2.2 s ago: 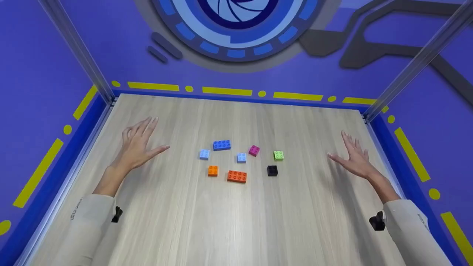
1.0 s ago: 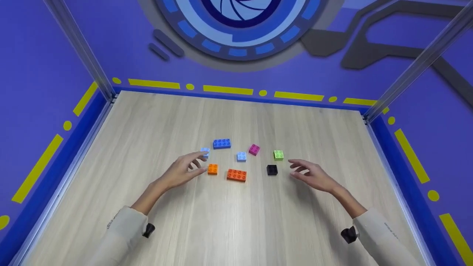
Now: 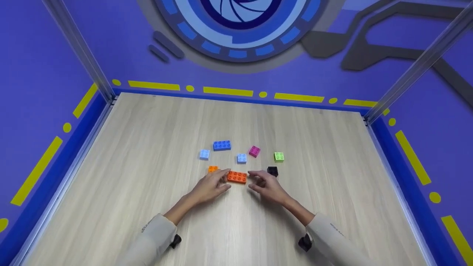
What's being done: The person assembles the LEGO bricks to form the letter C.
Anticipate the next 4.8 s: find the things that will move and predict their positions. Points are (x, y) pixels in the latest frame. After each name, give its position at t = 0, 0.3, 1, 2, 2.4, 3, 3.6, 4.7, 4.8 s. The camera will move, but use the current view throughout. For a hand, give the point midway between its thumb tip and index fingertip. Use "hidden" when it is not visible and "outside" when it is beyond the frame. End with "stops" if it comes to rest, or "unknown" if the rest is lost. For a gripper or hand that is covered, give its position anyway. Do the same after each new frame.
light blue square brick: (242, 158) (242, 158) (242, 158) (241, 158) (242, 163) (250, 172) (250, 182) stops
right hand: (251, 181) (248, 182) (248, 185) (242, 162) (244, 165) (252, 174) (252, 185) (247, 183) (247, 184)

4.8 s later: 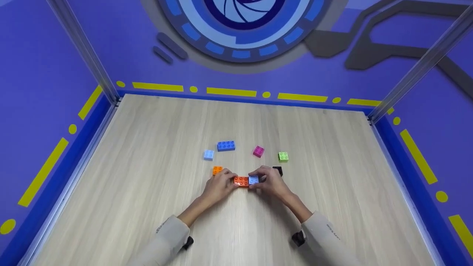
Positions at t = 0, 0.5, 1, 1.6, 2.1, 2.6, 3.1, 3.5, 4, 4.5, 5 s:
light blue square brick: (208, 155) (208, 155) (208, 155) (208, 155) (208, 155) (208, 155) (209, 157) (208, 156) (208, 155) (225, 161) (234, 171)
left hand: (240, 183) (240, 183) (240, 183) (233, 173) (204, 158) (207, 161) (212, 163) (212, 161) (214, 159) (232, 166) (240, 175)

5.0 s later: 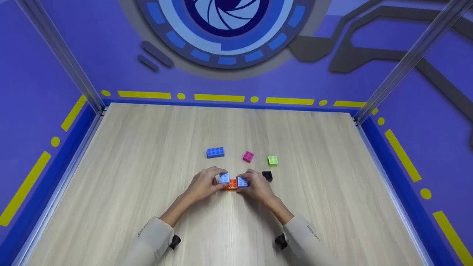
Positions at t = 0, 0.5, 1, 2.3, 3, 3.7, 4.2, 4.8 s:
left hand: (230, 182) (231, 185) (230, 185) (228, 185) (229, 186) (231, 187) (233, 187) (215, 178)

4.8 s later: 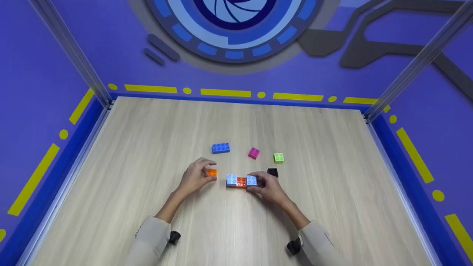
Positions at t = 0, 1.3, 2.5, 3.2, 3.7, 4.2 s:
orange square brick: (211, 174) (221, 169) (232, 175) stops
left hand: (219, 174) (226, 174) (236, 179) stops

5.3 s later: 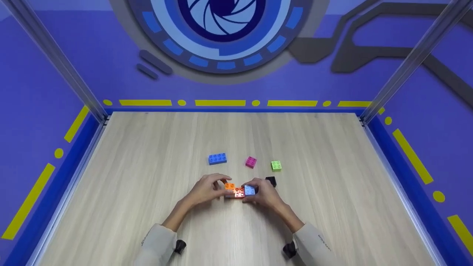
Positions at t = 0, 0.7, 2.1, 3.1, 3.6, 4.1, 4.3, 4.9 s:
magenta square brick: (251, 162) (251, 162) (234, 173) (225, 179) (227, 183) (229, 183) stops
left hand: (234, 187) (250, 162) (239, 176) (230, 183) (233, 186) (234, 186) stops

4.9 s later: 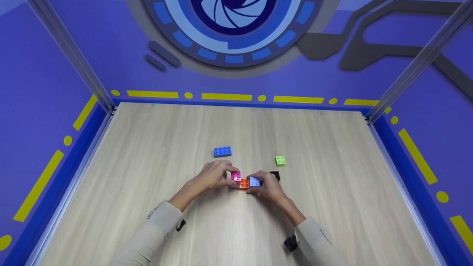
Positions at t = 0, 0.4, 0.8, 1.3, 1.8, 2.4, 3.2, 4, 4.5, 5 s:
long red-orange brick: (244, 184) (244, 184) (244, 184) (244, 184) (245, 185) (249, 191) (256, 199) (253, 193) (249, 187) (245, 179)
light blue square brick: (254, 182) (254, 182) (254, 182) (254, 181) (255, 183) (259, 189) (267, 198) (263, 192) (259, 185) (256, 176)
orange square brick: hidden hidden hidden hidden hidden (239, 191) (245, 199) (243, 193) (239, 187) (236, 179)
magenta square brick: (236, 177) (235, 177) (235, 177) (235, 176) (236, 177) (240, 183) (247, 193) (244, 186) (241, 179) (236, 172)
lime green square brick: (280, 160) (280, 160) (280, 160) (280, 160) (280, 160) (280, 160) (282, 162) (254, 165) (234, 170) (219, 174)
left hand: (241, 181) (241, 181) (242, 182) (242, 183) (242, 185) (256, 165) (283, 165) (257, 167) (236, 174) (222, 179)
right hand: (250, 187) (250, 187) (249, 187) (250, 187) (250, 188) (254, 194) (261, 202) (259, 197) (255, 190) (252, 182)

